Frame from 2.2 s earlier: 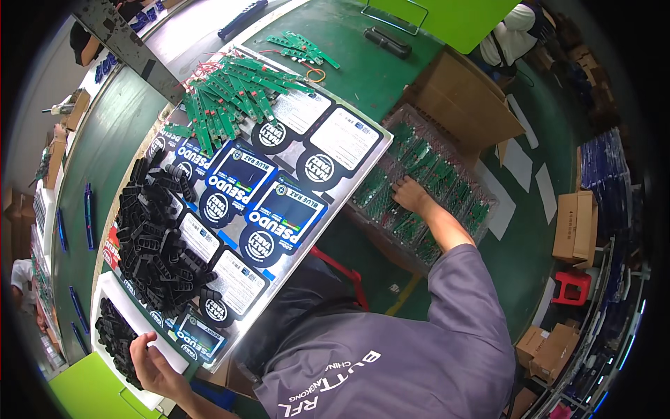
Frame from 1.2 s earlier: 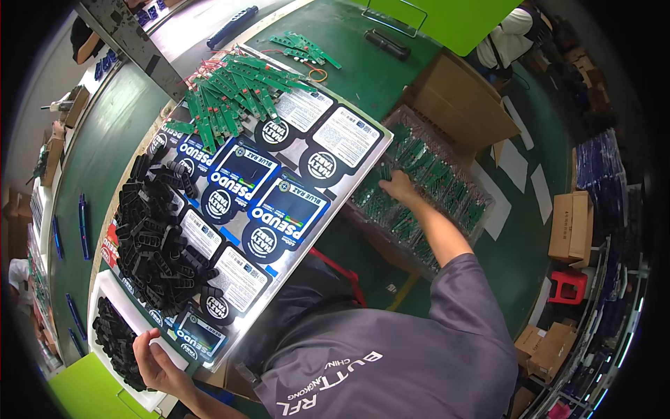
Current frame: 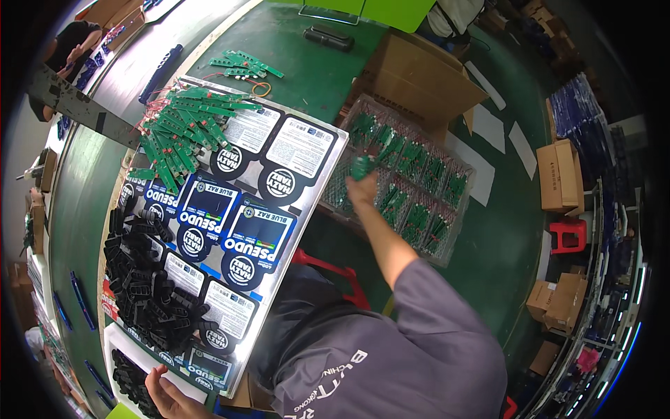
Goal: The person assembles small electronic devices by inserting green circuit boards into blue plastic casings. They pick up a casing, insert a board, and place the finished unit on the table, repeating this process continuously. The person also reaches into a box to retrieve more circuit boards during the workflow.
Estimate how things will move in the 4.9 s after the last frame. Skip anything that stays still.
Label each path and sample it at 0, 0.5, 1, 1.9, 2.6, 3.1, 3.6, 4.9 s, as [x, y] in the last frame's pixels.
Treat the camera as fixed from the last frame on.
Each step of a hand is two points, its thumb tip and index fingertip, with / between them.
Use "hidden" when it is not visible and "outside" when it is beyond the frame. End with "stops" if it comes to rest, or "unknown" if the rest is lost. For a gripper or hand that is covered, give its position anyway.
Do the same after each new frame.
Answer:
bunch of green circuit boards: [363, 167] [398, 194] [403, 195] [411, 122] [171, 120] [183, 122] [183, 122] hidden
bunch of green circuit boards: [416, 224] [416, 224] [416, 224] [416, 224] hidden hidden [414, 221] [438, 226]
left hand: [157, 378]/[149, 366] [171, 379]/[164, 370] [169, 377]/[166, 368] [184, 372]/[174, 364] [187, 375]/[176, 368] [222, 363]/[212, 351] [253, 347]/[247, 333] [271, 331]/[268, 318]
right hand: [349, 177]/[372, 174] [387, 201]/[411, 199] [389, 203]/[412, 205] [389, 139]/[398, 117] [177, 156]/[178, 124] [267, 104]/[281, 78] [409, 222]/[426, 223] [427, 234]/[447, 232]

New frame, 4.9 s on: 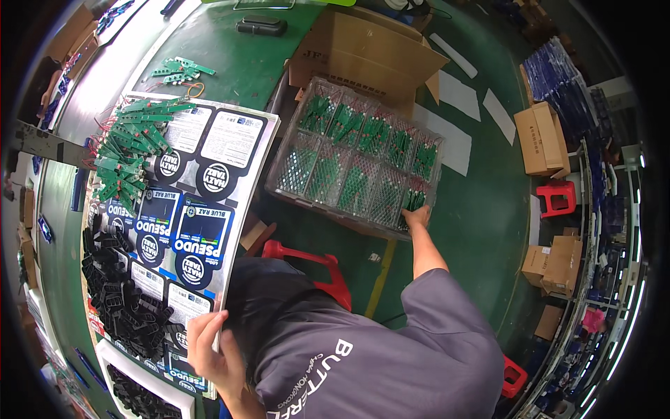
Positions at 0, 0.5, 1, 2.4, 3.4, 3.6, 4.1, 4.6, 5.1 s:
bunch of green circuit boards: [415, 201] [415, 200] [432, 155] [430, 143] [130, 120] [127, 126] [131, 130] [131, 130] hidden
left hand: [226, 327]/[220, 314] [233, 274]/[229, 259] [227, 274]/[222, 258] [237, 266]/[231, 257] [224, 305]/[209, 295] [232, 301]/[216, 289] [226, 286]/[209, 266] [221, 294]/[205, 271] [222, 292]/[206, 272]
right hand: [403, 210]/[425, 206] [404, 209]/[417, 211] [425, 163]/[437, 165] [421, 150]/[426, 148] [136, 134]/[149, 98] [135, 137]/[145, 104] [373, 83]/[381, 81] [393, 147]/[407, 152] [390, 148]/[409, 151]

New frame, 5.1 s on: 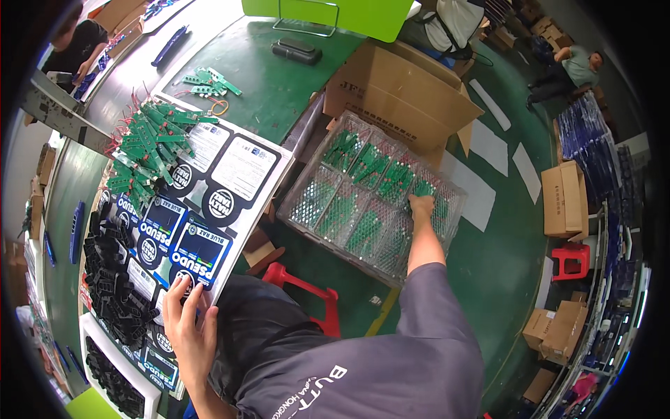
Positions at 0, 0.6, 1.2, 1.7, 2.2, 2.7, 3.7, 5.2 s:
bunch of green circuit boards: [422, 190] [407, 173] [400, 171] [396, 169] [371, 157] [375, 153] [385, 154] [126, 144]
blue plastic casing: [76, 231] [76, 231] [76, 231] [76, 231] [76, 231] [76, 231] [76, 231] [51, 285]
left hand: [209, 310]/[197, 288] [214, 310]/[200, 287] [217, 312]/[202, 288] [218, 314]/[202, 290] [220, 314]/[204, 290] [223, 314]/[207, 290] [228, 306]/[210, 284] [59, 289]/[54, 283]
right hand: [410, 195]/[429, 201] [400, 176]/[413, 181] [389, 178]/[410, 184] [384, 171]/[395, 175] [364, 166]/[375, 165] [363, 159]/[389, 160] [378, 155]/[380, 154] [133, 162]/[123, 118]

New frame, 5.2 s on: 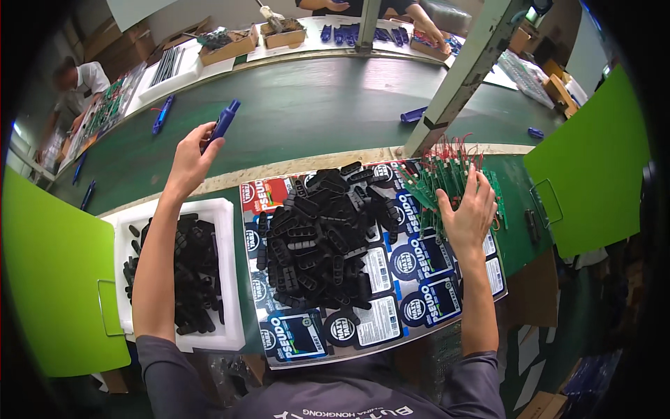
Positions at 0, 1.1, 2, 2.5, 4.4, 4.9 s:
bunch of green circuit boards: [456, 180] [446, 188] hidden hidden hidden hidden
blue plastic casing: [218, 128] [317, 227] [328, 246] [328, 252] [309, 260] [322, 266]
black button pad: hidden [318, 227] [327, 238] [326, 245] [324, 239] hidden
green circuit board with red wires: hidden hidden hidden [478, 185] [299, 286] [314, 274]
left hand: [221, 142]/[217, 128] [323, 246]/[323, 220] [325, 255]/[328, 232] [323, 258]/[328, 243] [302, 247]/[321, 231] [316, 254]/[333, 234]
right hand: [443, 192]/[474, 168] [332, 224]/[333, 210] [453, 183]/[458, 175] [474, 177]/[477, 167] [334, 255]/[332, 236] [340, 244]/[345, 218]

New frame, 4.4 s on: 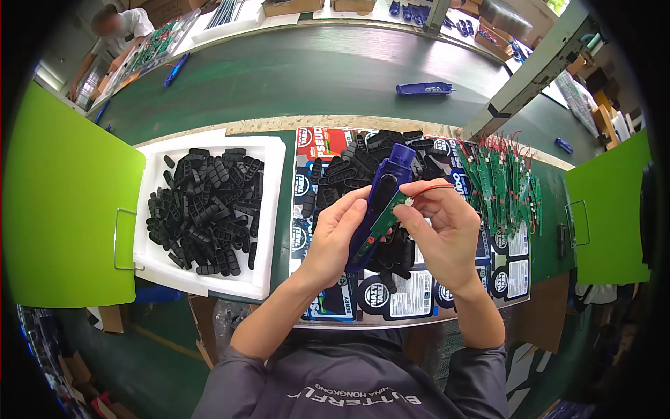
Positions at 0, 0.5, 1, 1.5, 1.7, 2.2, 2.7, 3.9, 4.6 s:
blue plastic casing: [377, 207] [399, 214] [410, 198] [340, 71] [340, 60] [337, 52] [297, 73] stops
green circuit board with red wires: [381, 224] [401, 214] [411, 194] [341, 66] [340, 58] [335, 53] [300, 71] stops
blue plastic casing: [424, 89] [424, 89] [424, 89] [424, 89] [424, 89] [424, 89] [402, 71] [471, 222] [431, 222]
black button pad: hidden hidden hidden [428, 169] [432, 179] [425, 187] [435, 168] [430, 213] [400, 214]
left hand: [360, 198]/[380, 188] [374, 208]/[391, 194] [375, 216]/[380, 189] [305, 88]/[310, 79] [308, 82]/[309, 74] [304, 81]/[305, 60] [373, 92]/[374, 83] [405, 220]/[412, 207] [387, 227]/[390, 216]
right hand: [398, 210]/[400, 189] [400, 202]/[414, 175] [385, 198]/[417, 145] [428, 183]/[431, 169] [429, 190]/[435, 176] [423, 196]/[429, 189] [443, 175]/[443, 164] [434, 213]/[451, 177] [507, 170]/[515, 168]

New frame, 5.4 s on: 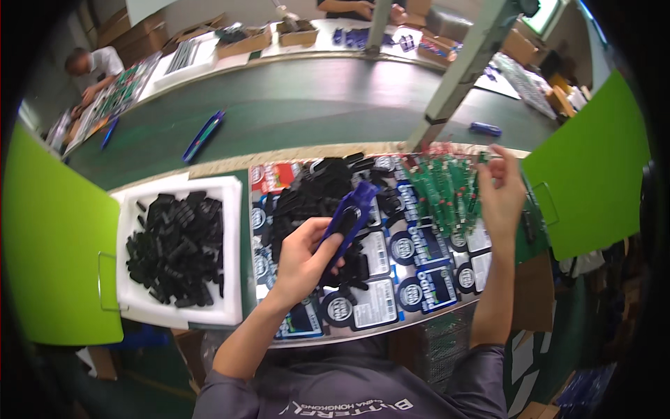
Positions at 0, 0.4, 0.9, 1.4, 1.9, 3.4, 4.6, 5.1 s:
blue plastic casing: [347, 223] [334, 225] [333, 226] [339, 224] [344, 226] [275, 117] [248, 133] [248, 133]
green circuit board with red wires: [486, 174] [354, 240] [332, 241] [336, 229] [343, 228] [276, 117] [250, 131] [250, 131]
black button pad: hidden hidden hidden hidden hidden [388, 210] [376, 223] hidden
left hand: [339, 237]/[342, 226] [327, 222]/[341, 212] [322, 220]/[341, 210] [327, 219]/[344, 209] [330, 216]/[347, 207] [253, 126]/[251, 109] [306, 188]/[302, 182] [278, 285]/[279, 257]
right hand: [485, 167]/[490, 152] [378, 223]/[387, 196] [353, 227]/[360, 206] [354, 218]/[361, 198] [358, 209]/[365, 192] [388, 219]/[393, 210] [379, 230]/[377, 220] [369, 233]/[377, 217]

